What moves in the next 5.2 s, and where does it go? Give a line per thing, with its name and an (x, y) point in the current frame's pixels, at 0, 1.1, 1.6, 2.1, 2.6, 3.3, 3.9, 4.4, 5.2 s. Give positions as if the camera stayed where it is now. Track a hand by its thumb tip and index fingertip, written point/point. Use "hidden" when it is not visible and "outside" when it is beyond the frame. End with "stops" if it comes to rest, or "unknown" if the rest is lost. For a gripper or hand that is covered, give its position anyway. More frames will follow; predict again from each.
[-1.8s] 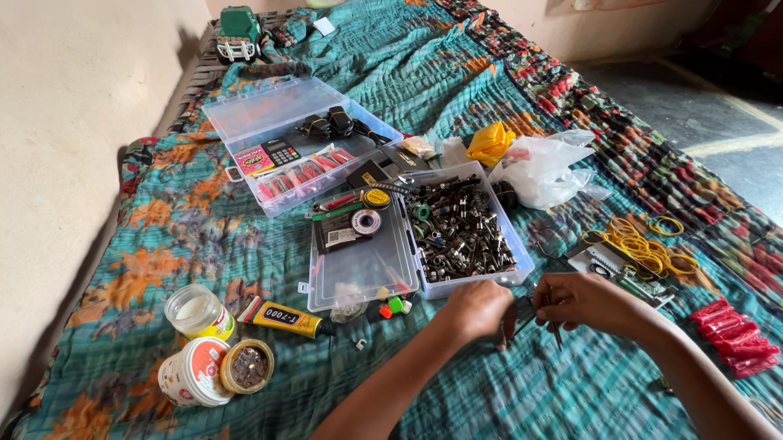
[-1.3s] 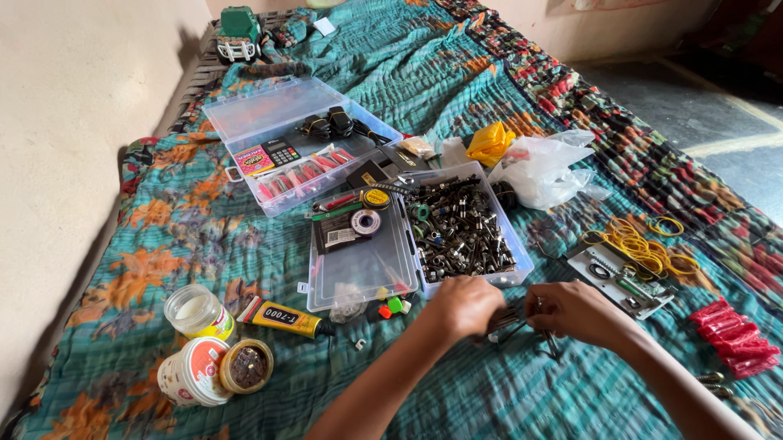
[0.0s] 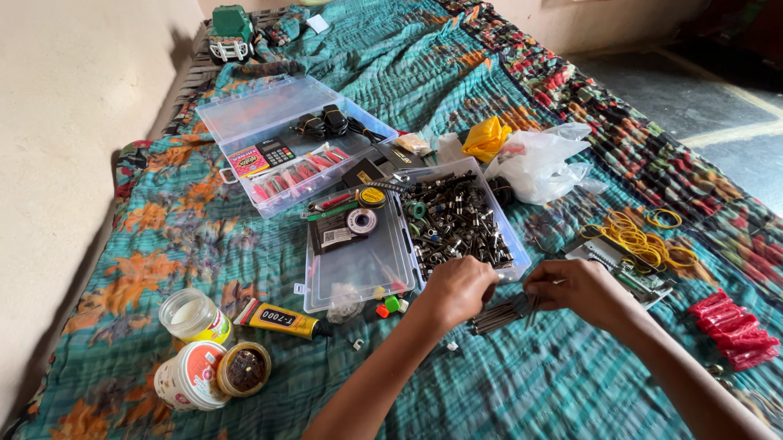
left hand: (476, 294)/(483, 298) (488, 315)/(476, 300) (494, 308)/(496, 301) (497, 300)/(509, 296) (485, 325)/(490, 313) (478, 315)/(482, 314) (483, 357)/(469, 344) (480, 346)/(477, 339) (488, 346)/(483, 331)
right hand: (531, 286)/(527, 287) (515, 319)/(526, 325) (517, 296)/(523, 298) (532, 322)/(534, 304) (525, 322)/(525, 307) (526, 330)/(527, 313) (527, 367)/(516, 311) (517, 359)/(502, 313) (499, 364)/(487, 310)

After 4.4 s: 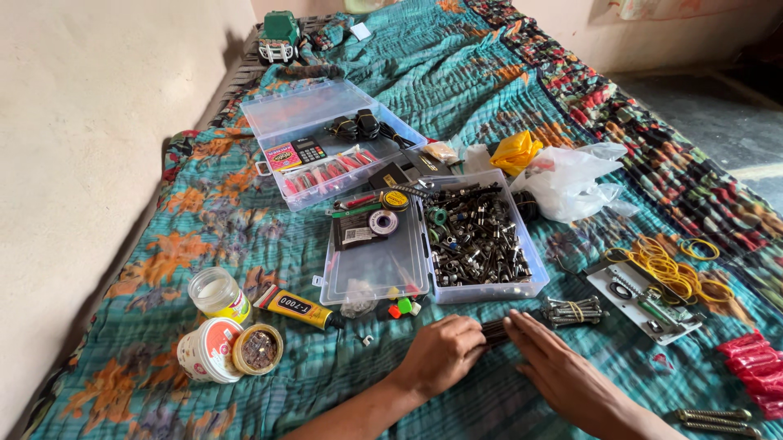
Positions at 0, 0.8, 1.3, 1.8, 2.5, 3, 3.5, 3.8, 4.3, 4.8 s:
left hand: (483, 352)/(480, 345) (491, 353)/(487, 338) (458, 254)/(470, 240) (449, 237)/(456, 221) (428, 222)/(425, 230) (437, 226)/(433, 219) (437, 225)/(437, 222) (476, 242)/(473, 238) (524, 325)/(526, 313) (479, 300)/(482, 291)
right hand: (521, 371)/(509, 323) (501, 373)/(494, 318) (491, 254)/(485, 249) (486, 240)/(484, 237) (468, 262)/(467, 253) (493, 243)/(489, 235) (488, 244)/(491, 236) (542, 258)/(539, 258) (558, 314)/(548, 308) (537, 348)/(539, 336)

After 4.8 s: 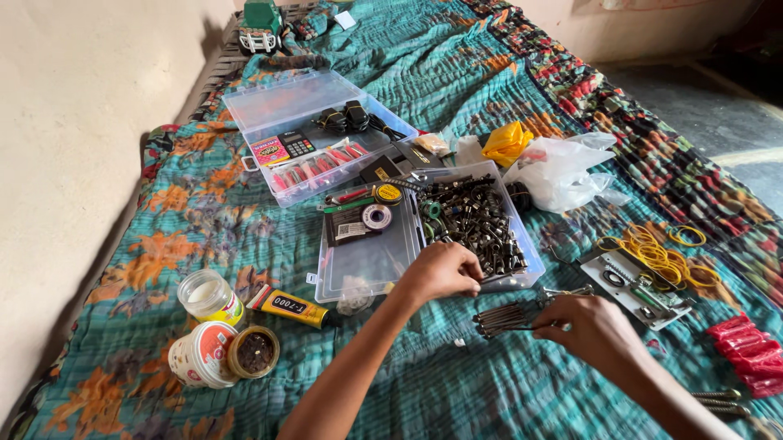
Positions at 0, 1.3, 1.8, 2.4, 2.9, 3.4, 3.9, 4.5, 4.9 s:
left hand: (476, 289)/(478, 280) (502, 306)/(504, 302) (494, 304)/(511, 299) (438, 236)/(456, 222) (444, 238)/(456, 223) (510, 284)/(517, 260) (471, 296)/(475, 297) (506, 272)/(494, 281) (439, 240)/(448, 221)
right hand: (534, 334)/(536, 322) (527, 328)/(525, 306) (527, 328)/(526, 308) (511, 236)/(503, 226) (492, 219)/(496, 215) (520, 281)/(516, 277) (516, 304)/(499, 288) (508, 296)/(505, 290) (514, 225)/(507, 218)

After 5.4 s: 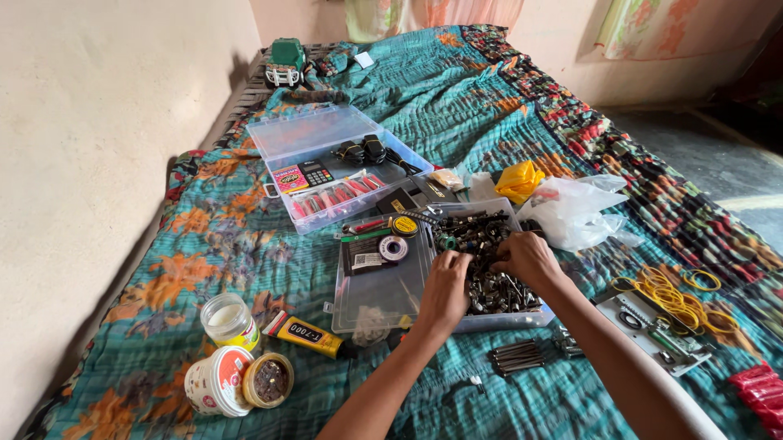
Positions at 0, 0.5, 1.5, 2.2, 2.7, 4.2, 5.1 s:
bunch of long dark screws: (519, 357) (519, 357) (522, 362) (533, 372) (530, 370) (521, 365) (521, 365)
left hand: (449, 284)/(467, 258) (467, 279)/(470, 260) (505, 347)/(504, 338) (513, 360)/(511, 354) (496, 366)/(518, 354) (460, 266)/(467, 256) (469, 266)/(467, 251)
right hand: (494, 271)/(502, 256) (509, 253)/(511, 241) (549, 374)/(543, 355) (567, 406)/(557, 359) (559, 396)/(548, 350) (498, 280)/(495, 274) (498, 259)/(497, 252)

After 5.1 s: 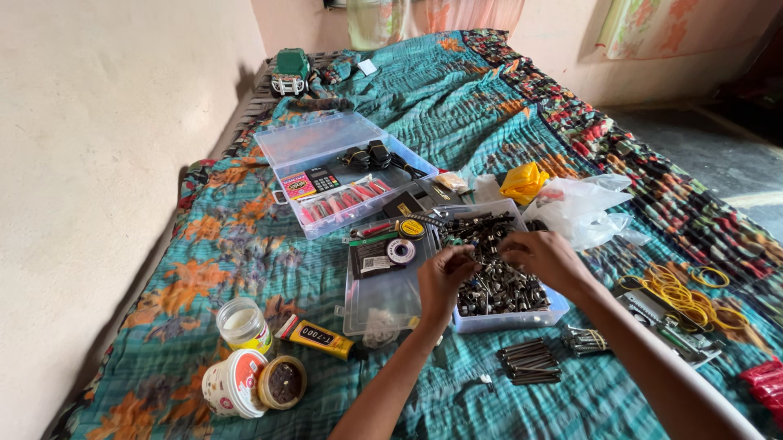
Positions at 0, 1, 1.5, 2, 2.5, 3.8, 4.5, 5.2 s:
long metal screw: hidden (440, 247) (440, 250) (440, 250) (443, 253) (439, 250) (442, 251) (456, 250)
left hand: (475, 265)/(472, 251) (447, 249)/(438, 244) (443, 249)/(439, 246) (444, 249)/(441, 248) (443, 248)/(442, 247) (444, 249)/(441, 248) (444, 249)/(441, 247) (453, 251)/(452, 250)
right hand: (503, 257)/(502, 250) (473, 267)/(473, 244) (472, 270)/(465, 248) (476, 259)/(469, 249) (510, 234)/(501, 225) (467, 276)/(469, 259) (497, 254)/(501, 248) (559, 364)/(552, 357)

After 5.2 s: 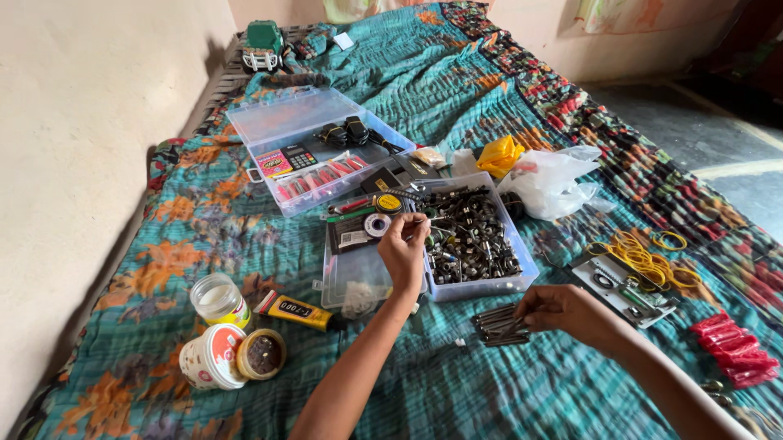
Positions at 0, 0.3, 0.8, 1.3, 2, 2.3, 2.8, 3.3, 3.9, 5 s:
long metal screw: (428, 220) (448, 230) (504, 305) hidden hidden hidden hidden hidden hidden hidden
left hand: (425, 221)/(424, 220) (440, 223)/(439, 222) (494, 293)/(485, 297) (505, 316)/(498, 314) (491, 327)/(497, 313) (482, 325)/(497, 313) (487, 331)/(499, 314) (481, 330)/(490, 317) (477, 290)/(482, 285) (431, 257)/(432, 234)
right hand: (525, 323)/(519, 317) (528, 343)/(522, 326) (540, 347)/(527, 313) (528, 345)/(525, 312) (527, 342)/(517, 310) (522, 335)/(512, 310) (516, 339)/(505, 313) (512, 335)/(509, 316) (505, 314)/(505, 295) (446, 237)/(454, 220)

